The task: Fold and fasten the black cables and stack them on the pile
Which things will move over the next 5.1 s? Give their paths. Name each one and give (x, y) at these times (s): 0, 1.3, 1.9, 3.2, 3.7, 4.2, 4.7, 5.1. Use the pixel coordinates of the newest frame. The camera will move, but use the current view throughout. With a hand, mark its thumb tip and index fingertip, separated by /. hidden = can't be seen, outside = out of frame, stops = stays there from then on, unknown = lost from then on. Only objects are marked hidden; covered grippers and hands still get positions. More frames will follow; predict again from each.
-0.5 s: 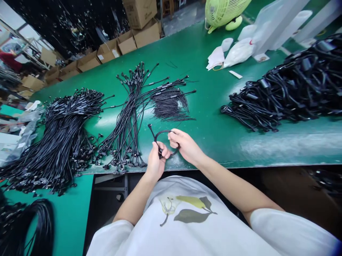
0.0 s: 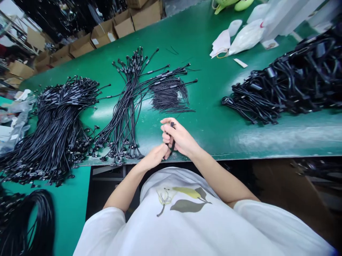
black cable: (172, 141) (152, 130) (166, 150) (168, 130) (170, 138) (165, 136) (161, 154) (166, 147)
black twist tie: hidden hidden hidden (166, 134) hidden hidden hidden (168, 144)
left hand: (170, 145)/(170, 156) (150, 127)/(157, 129) (168, 146)/(165, 153) (169, 132)/(171, 126) (171, 139)/(167, 130) (164, 132)/(167, 126) (158, 131)/(173, 139) (168, 136)/(176, 139)
right hand: (162, 126)/(163, 124) (156, 142)/(156, 137) (167, 151)/(171, 146) (174, 137)/(174, 141) (169, 147)/(170, 145) (166, 136)/(169, 140) (167, 149)/(173, 153) (170, 144)/(175, 151)

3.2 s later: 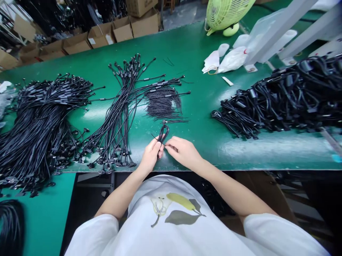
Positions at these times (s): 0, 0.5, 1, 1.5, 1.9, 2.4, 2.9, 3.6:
black cable: (162, 138) (163, 146) (159, 144) (154, 163) (160, 156) (155, 144) (166, 158) (170, 145)
black twist tie: (160, 142) hidden hidden hidden (161, 153) (162, 152) (165, 158) (171, 146)
left hand: (163, 141)/(165, 135) (164, 148)/(161, 137) (158, 140)/(161, 134) (152, 140)/(167, 148) (162, 145)/(170, 148) (162, 147)/(163, 145) (164, 162)/(164, 164) (162, 145)/(163, 136)
right hand: (167, 146)/(167, 149) (162, 156)/(163, 153) (160, 144)/(162, 148) (160, 158)/(165, 162) (164, 153)/(168, 160) (166, 151)/(166, 151) (172, 155)/(175, 155) (173, 150)/(178, 147)

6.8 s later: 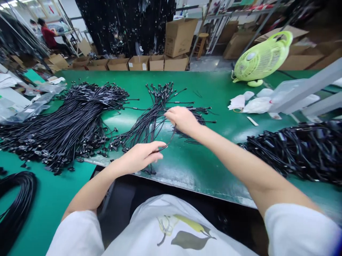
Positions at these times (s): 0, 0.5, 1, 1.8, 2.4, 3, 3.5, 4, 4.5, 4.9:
black cable: (170, 139) (159, 110) (187, 139) (192, 157) (191, 151) (207, 171) (204, 174) (206, 174) (193, 160) (181, 151)
left hand: (157, 152)/(162, 146) (129, 138)/(131, 137) (161, 137)/(165, 144) (190, 147)/(190, 151) (185, 149)/(189, 163) (207, 177)/(202, 183) (205, 170)/(205, 180) (207, 169)/(209, 183) (197, 158)/(197, 163) (183, 148)/(184, 151)
right hand: (171, 116)/(168, 111) (199, 132)/(203, 132) (219, 147)/(216, 147) (203, 171)/(202, 175) (209, 141)/(203, 153) (208, 148)/(206, 151) (206, 144)/(202, 150) (207, 145)/(206, 154) (208, 151)/(202, 148) (182, 163)/(180, 160)

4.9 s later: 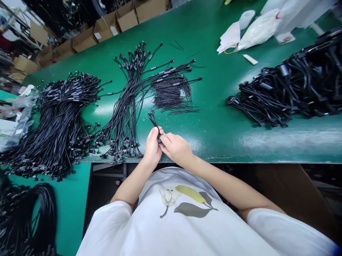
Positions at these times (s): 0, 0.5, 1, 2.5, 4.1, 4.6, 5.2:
black cable: (157, 130) (165, 141) (173, 152) (173, 133) (171, 142) (175, 143) (164, 137)
left hand: (158, 126)/(160, 129) (167, 138)/(166, 147) (171, 154)/(169, 154) (174, 137)/(176, 130) (194, 137)/(194, 141) (174, 138)/(178, 135) (168, 133)/(172, 133)
right hand: (159, 142)/(159, 139) (168, 142)/(165, 138) (175, 154)/(177, 159) (176, 141)/(173, 142) (171, 153)/(178, 157) (177, 143)/(184, 151) (176, 139)/(179, 148)

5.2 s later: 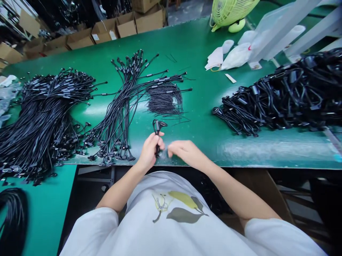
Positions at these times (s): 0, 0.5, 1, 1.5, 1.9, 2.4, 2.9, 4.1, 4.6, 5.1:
black cable: (157, 139) (166, 150) (172, 151) (172, 149) (167, 150) (170, 150) (168, 152) (157, 136) (159, 134) (161, 137)
left hand: (161, 135)/(164, 136) (170, 139)/(173, 143) (174, 142)/(182, 151) (178, 149)/(177, 146) (173, 144)/(173, 146) (173, 148)/(174, 153) (170, 145)/(175, 144) (162, 137)/(159, 133) (168, 141)/(164, 134) (163, 139)/(162, 133)
right hand: (168, 141)/(170, 150) (169, 136)/(163, 129) (179, 134)/(172, 133) (169, 136)/(170, 139) (172, 140)/(166, 138) (172, 146)/(165, 134) (175, 139)/(168, 134) (163, 140)/(161, 139) (161, 138)/(159, 137) (166, 135)/(164, 136)

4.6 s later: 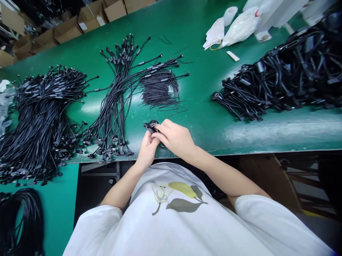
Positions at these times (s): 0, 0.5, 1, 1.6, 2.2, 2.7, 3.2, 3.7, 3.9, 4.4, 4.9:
black cable: (153, 129) (156, 132) (156, 134) (149, 133) (151, 133) (157, 137) (155, 136) stops
left hand: (163, 135)/(159, 128) (159, 133)/(158, 127) (158, 136)/(156, 134) (144, 125)/(148, 132) (150, 128)/(157, 128) (156, 131)/(160, 134) (160, 130)/(159, 134) (162, 131)/(161, 133) (160, 129)/(159, 132) (157, 129)/(160, 135) (159, 134)/(160, 132)
right hand: (155, 132)/(154, 131) (160, 128)/(158, 129) (160, 127)/(159, 127) (158, 139)/(154, 135) (158, 136)/(156, 136) (164, 135)/(163, 140) (162, 136)/(161, 136) (160, 137)/(164, 137) (159, 136)/(163, 137) (166, 135)/(163, 134) (165, 133)/(163, 139)

